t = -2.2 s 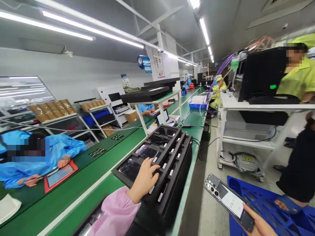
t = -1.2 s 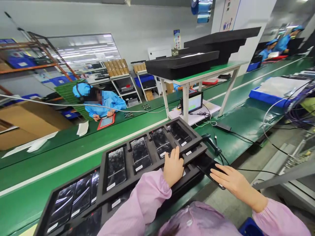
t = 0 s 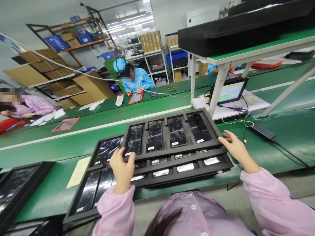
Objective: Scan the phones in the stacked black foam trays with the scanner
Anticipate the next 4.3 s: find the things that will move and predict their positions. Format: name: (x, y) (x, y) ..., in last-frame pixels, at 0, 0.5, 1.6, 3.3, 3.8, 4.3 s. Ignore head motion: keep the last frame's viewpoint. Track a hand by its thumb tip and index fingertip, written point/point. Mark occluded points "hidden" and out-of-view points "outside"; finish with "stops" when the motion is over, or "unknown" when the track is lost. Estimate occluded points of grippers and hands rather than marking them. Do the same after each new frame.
black smartphone: (212, 161) (212, 161) (212, 161) (205, 146) (201, 142) (203, 142)
black foam phone tray: (166, 134) (165, 136) (168, 135) (166, 124) (166, 122) (163, 122)
black foam phone tray: (169, 153) (169, 161) (172, 156) (171, 145) (169, 140) (165, 139)
black foam phone tray: (172, 169) (172, 169) (172, 169) (168, 155) (166, 149) (162, 145)
black foam phone tray: hidden hidden hidden (174, 169) (173, 162) (173, 162)
left hand: (133, 152)/(126, 148) (126, 155)/(128, 154) (126, 159)/(128, 158) (118, 147)/(126, 145) (125, 142)/(132, 141) (128, 142)/(127, 135)

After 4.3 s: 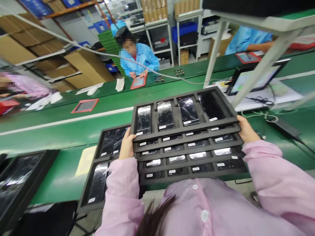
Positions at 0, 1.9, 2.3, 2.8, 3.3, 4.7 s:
black smartphone: (224, 138) (222, 139) (221, 140) (219, 141) (218, 143) (217, 143)
handheld barcode scanner: hidden (241, 137) (214, 137) (182, 143) (159, 152) (182, 163)
black foam phone tray: (180, 134) (181, 134) (180, 135) (178, 136) (184, 132) (170, 139)
black foam phone tray: (183, 145) (183, 145) (184, 145) (183, 147) (179, 148) (178, 149)
black foam phone tray: (187, 157) (186, 158) (186, 158) (179, 160) (172, 161) (178, 161)
right hand: (233, 114)/(224, 118) (224, 129)/(225, 120) (201, 131)/(204, 122) (172, 137)/(177, 130) (148, 145)/(157, 138) (171, 153)/(178, 146)

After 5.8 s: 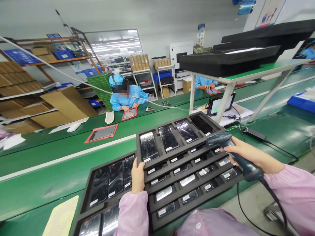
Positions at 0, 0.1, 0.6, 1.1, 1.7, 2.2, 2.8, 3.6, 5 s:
black smartphone: (219, 149) (220, 149) (220, 149) (220, 149) (220, 149) (217, 152) (212, 156) (210, 157) (219, 150)
handheld barcode scanner: (235, 154) (241, 150) (245, 153) (248, 161) (228, 175) (206, 191) (179, 206) (178, 220) (231, 199)
left hand: (142, 162)/(140, 155) (142, 162)/(140, 155) (142, 162)/(141, 156) (142, 162)/(140, 156) (144, 162)/(142, 155) (145, 162)/(144, 155) (146, 163)/(145, 155) (146, 163)/(146, 156) (145, 163)/(143, 160)
right hand: (223, 150)/(222, 143) (229, 146)/(230, 140) (234, 148)/(232, 141) (238, 157)/(233, 149) (216, 171)/(214, 160) (196, 185)/(198, 174) (167, 200)/(173, 186) (164, 214)/(171, 195) (220, 194)/(216, 177)

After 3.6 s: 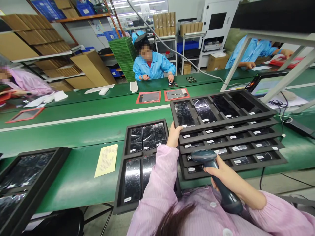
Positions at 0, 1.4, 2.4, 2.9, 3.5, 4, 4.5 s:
black smartphone: (261, 132) (268, 129) (264, 129) (262, 129) (262, 128) (266, 128) (267, 129)
handheld barcode scanner: (217, 175) (275, 172) outside outside (313, 181) outside (286, 185)
right hand: (205, 167)/(205, 157) (266, 165)/(255, 153) (303, 155)/(293, 150) (308, 161)/(291, 151) (298, 172)/(283, 158) (304, 172)/(293, 164) (275, 177)/(263, 160)

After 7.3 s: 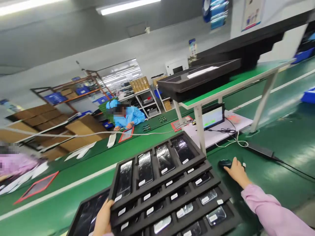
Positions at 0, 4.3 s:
black foam phone tray: (160, 187) (163, 194)
right hand: (224, 165)/(231, 157) (202, 157)/(201, 151)

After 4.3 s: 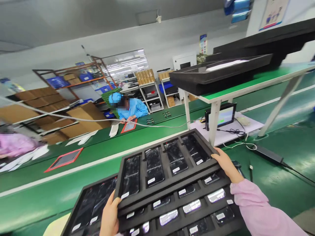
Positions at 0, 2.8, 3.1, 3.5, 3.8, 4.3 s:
right hand: (212, 154)/(209, 149) (212, 154)/(208, 148) (213, 154)/(211, 149) (211, 155)/(211, 149) (212, 154)/(212, 150) (230, 157)/(227, 152)

